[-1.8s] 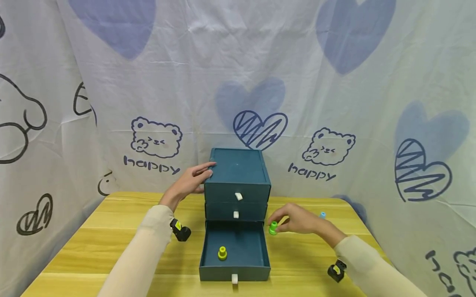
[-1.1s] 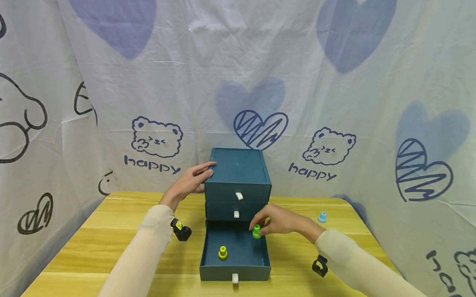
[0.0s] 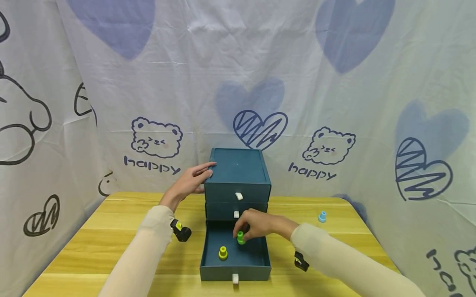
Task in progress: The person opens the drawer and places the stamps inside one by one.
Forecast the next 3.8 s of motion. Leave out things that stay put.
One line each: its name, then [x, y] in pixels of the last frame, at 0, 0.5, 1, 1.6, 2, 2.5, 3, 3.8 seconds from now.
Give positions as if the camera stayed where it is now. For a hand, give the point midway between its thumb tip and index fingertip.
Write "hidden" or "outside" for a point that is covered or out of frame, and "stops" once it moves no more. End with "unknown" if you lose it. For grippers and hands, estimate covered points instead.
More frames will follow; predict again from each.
right hand: [237, 234] [231, 237] [231, 238] [235, 233] [246, 226] [272, 219] [299, 210] [315, 210]

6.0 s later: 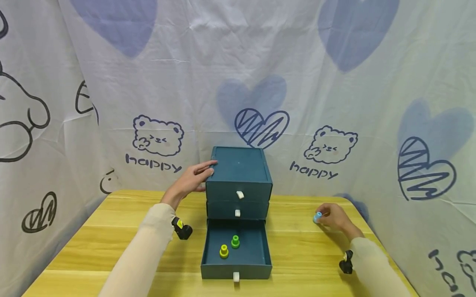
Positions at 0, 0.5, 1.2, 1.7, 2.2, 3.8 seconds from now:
light blue stamp: [317, 217] [309, 215] [292, 215] [282, 215] [269, 222] [249, 240]
right hand: [311, 214] [303, 212] [287, 211] [276, 212] [264, 218] [245, 236]

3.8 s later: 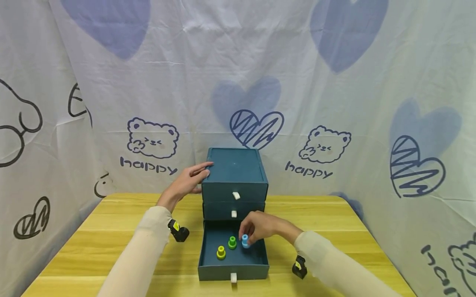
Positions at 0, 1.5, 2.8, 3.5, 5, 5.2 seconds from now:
right hand: [242, 237] [243, 244] [238, 249] [234, 274] [228, 272] [228, 269]

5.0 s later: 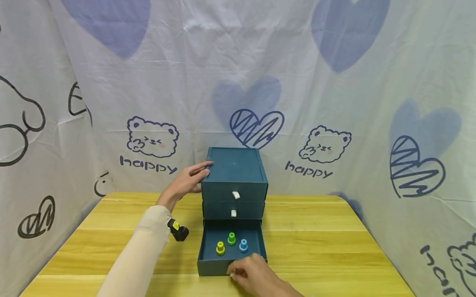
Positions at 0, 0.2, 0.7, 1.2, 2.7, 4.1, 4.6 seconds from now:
dark teal drawer with white pull tab: [233, 252] [233, 251] [232, 247] [232, 241] [230, 230] stops
right hand: [227, 271] [227, 268] [228, 261] [228, 253] [229, 231] [229, 227] [229, 227]

